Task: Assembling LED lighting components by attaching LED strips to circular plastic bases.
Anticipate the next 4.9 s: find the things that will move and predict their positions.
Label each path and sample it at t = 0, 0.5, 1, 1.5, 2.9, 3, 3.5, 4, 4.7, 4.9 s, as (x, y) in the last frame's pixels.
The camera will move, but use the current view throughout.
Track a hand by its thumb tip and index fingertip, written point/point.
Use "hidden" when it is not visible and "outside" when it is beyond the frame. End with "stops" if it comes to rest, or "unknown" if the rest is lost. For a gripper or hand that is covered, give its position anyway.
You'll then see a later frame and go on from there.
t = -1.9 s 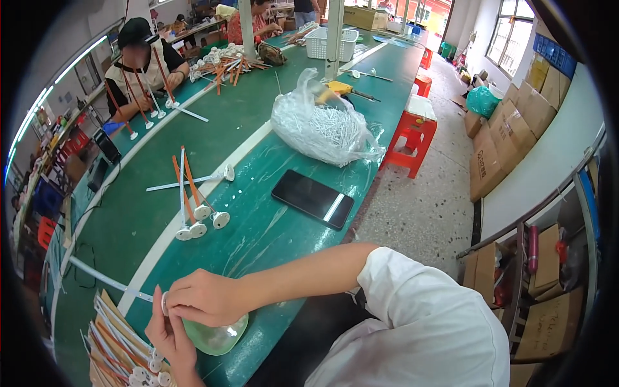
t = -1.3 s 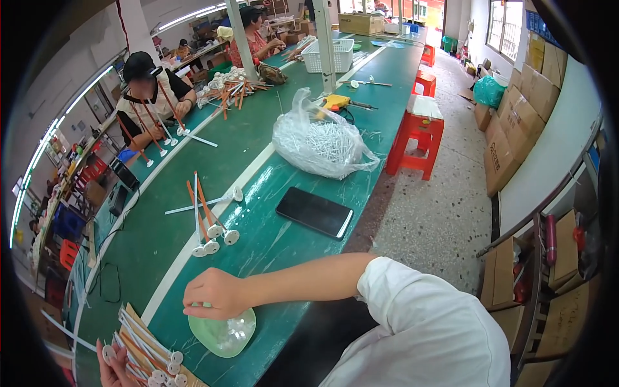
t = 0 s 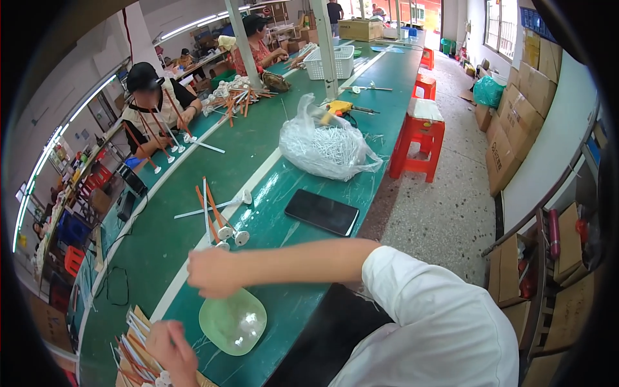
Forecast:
LED strip with round white base: (217, 206) (214, 214) (217, 216) (227, 216) stops
LED strip with round white base: (207, 218) (207, 218) (207, 218) (207, 218) (162, 271) (164, 276) (166, 285) (170, 277) (169, 299) (175, 305)
left hand: (169, 327)/(175, 334) (181, 313)/(195, 323) (192, 312)/(198, 316) (202, 309)/(204, 311) (215, 315)/(194, 305) (216, 317)/(197, 310) (221, 319)/(205, 312) (216, 311)/(191, 298) (208, 316)/(200, 306) (211, 317)/(204, 307)
right hand: (204, 290)/(204, 282) (233, 215)/(235, 209) (241, 218)/(244, 211) (249, 223)/(252, 218) (218, 314)/(208, 310) (222, 313)/(211, 314) (222, 315)/(212, 315) (218, 307)/(208, 307) (230, 318)/(221, 317) (235, 320)/(224, 318)

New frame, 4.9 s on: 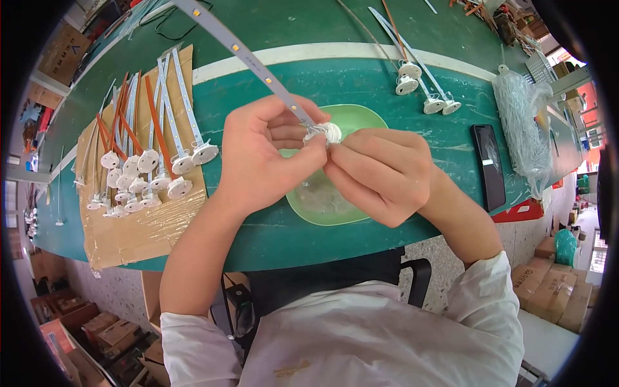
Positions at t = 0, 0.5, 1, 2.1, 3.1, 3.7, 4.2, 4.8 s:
LED strip with round white base: (264, 74) (314, 67) (380, 73) (350, 69) (320, 56) (275, 36) (297, 61) (292, 56)
left hand: (318, 136)/(321, 114) (305, 121)/(326, 87) (344, 148)/(338, 82) (343, 144)/(326, 71) (325, 127)/(306, 59) (264, 76)/(281, 61) (312, 103)/(314, 78) (304, 94)/(308, 70)
right hand: (344, 169)/(341, 156) (353, 153)/(344, 137) (355, 124)/(356, 108) (352, 116)/(346, 111) (353, 167)/(345, 139) (343, 172)/(342, 158) (333, 171)/(323, 157) (314, 163)/(305, 151)

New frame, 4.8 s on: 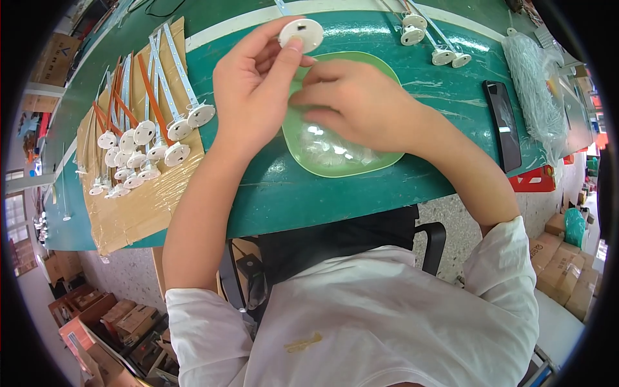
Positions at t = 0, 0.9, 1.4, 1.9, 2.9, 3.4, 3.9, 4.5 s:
LED strip with round white base: (286, 13) (295, 9) (284, 22) (286, 24) (272, 18) (259, 15) (123, 69) hidden
LED strip with round white base: (395, 15) (395, 15) (395, 15) (395, 15) (395, 15) (395, 15) (395, 15) outside
left hand: (299, 43)/(303, 20) (307, 54)/(312, 13) (317, 66)/(332, 27) (315, 62)/(324, 26) (324, 66)/(327, 28) (302, 54)/(294, 19) (130, 115)/(132, 97) (238, 70)/(237, 11)
right hand: (317, 115)/(306, 103) (341, 66)/(335, 55) (342, 59)/(343, 50) (342, 61)/(333, 48) (341, 62)/(336, 48) (354, 86)/(351, 51) outside (368, 39)/(360, 26)

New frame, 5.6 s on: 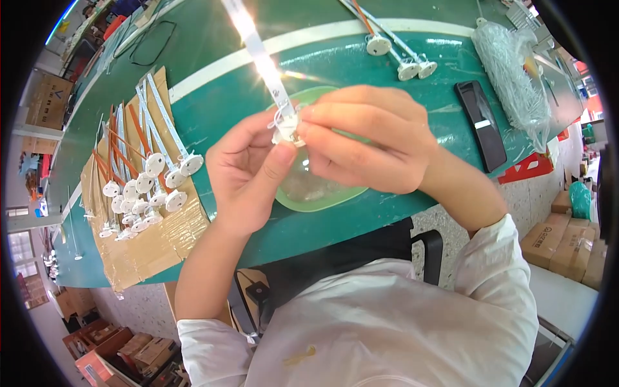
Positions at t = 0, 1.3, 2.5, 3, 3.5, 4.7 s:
LED strip with round white base: (262, 60) (247, 69) (252, 67) (252, 64) (247, 63) (268, 65)
left hand: (285, 149)/(284, 103) (273, 124)/(271, 101) (271, 130)/(258, 99) (271, 130)/(256, 101) (264, 125)/(246, 98) (276, 132)/(270, 85)
right hand: (316, 131)/(309, 130) (309, 188)/(308, 176) (295, 139)/(302, 119) (293, 141)/(303, 117) (287, 142)/(290, 126) (325, 105)/(329, 98)

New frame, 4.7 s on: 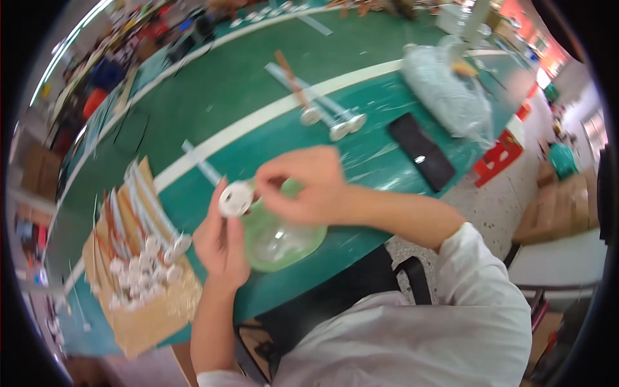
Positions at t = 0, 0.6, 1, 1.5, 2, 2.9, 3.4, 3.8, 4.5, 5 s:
LED strip with round white base: (210, 173) (196, 194) (193, 167) (178, 167) (186, 190) (186, 189) (183, 166) (163, 207) hidden hidden
LED strip with round white base: (294, 84) (294, 84) (294, 84) (294, 84) (294, 84) (294, 84) (294, 84) (294, 84) (276, 85) (188, 135)
left hand: (232, 214)/(221, 178) (242, 211)/(222, 179) (237, 210)/(228, 179) (225, 209)/(215, 181) (227, 210)/(217, 183) (225, 208)/(213, 183) (211, 205)/(204, 185) (178, 245)/(171, 234) (197, 212)/(186, 194) (243, 215)/(228, 174)
right hand: (260, 188)/(261, 182) (251, 199)/(247, 198) (249, 205)/(244, 202) (240, 207)/(239, 203) (239, 210)/(245, 206) (235, 208)/(235, 202) (245, 201)/(238, 195) (281, 122)/(282, 109) (281, 134)/(281, 130) (243, 211)/(240, 199)

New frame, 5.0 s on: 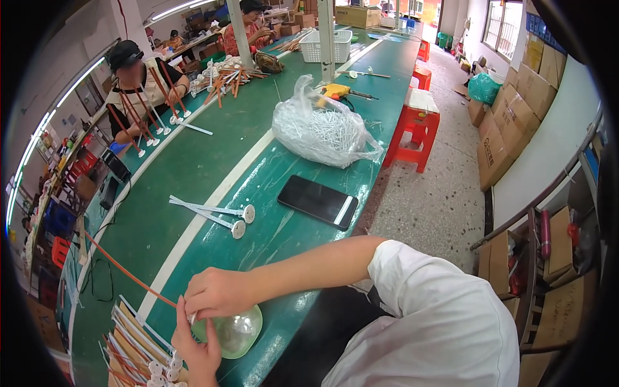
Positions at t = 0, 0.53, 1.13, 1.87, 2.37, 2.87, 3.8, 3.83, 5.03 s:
LED strip with round white base: (138, 282) (147, 287) (148, 296) (145, 296) (127, 271) (138, 281) (131, 295) (129, 297) (157, 304)
left hand: (206, 320)/(179, 296) (203, 319)/(186, 306) (210, 322)/(192, 305) (203, 322)/(185, 299) (190, 325)/(163, 305) (199, 320)/(186, 305) (185, 320)/(153, 304) (185, 320)/(151, 304) (183, 318)/(176, 309)
right hand: (202, 318)/(195, 311) (205, 327)/(196, 326) (209, 329)/(204, 330) (209, 328)/(200, 329) (209, 322)/(202, 320) (217, 317)/(214, 314) (211, 327)/(210, 324) (210, 327)/(209, 325) (229, 342)/(226, 338)

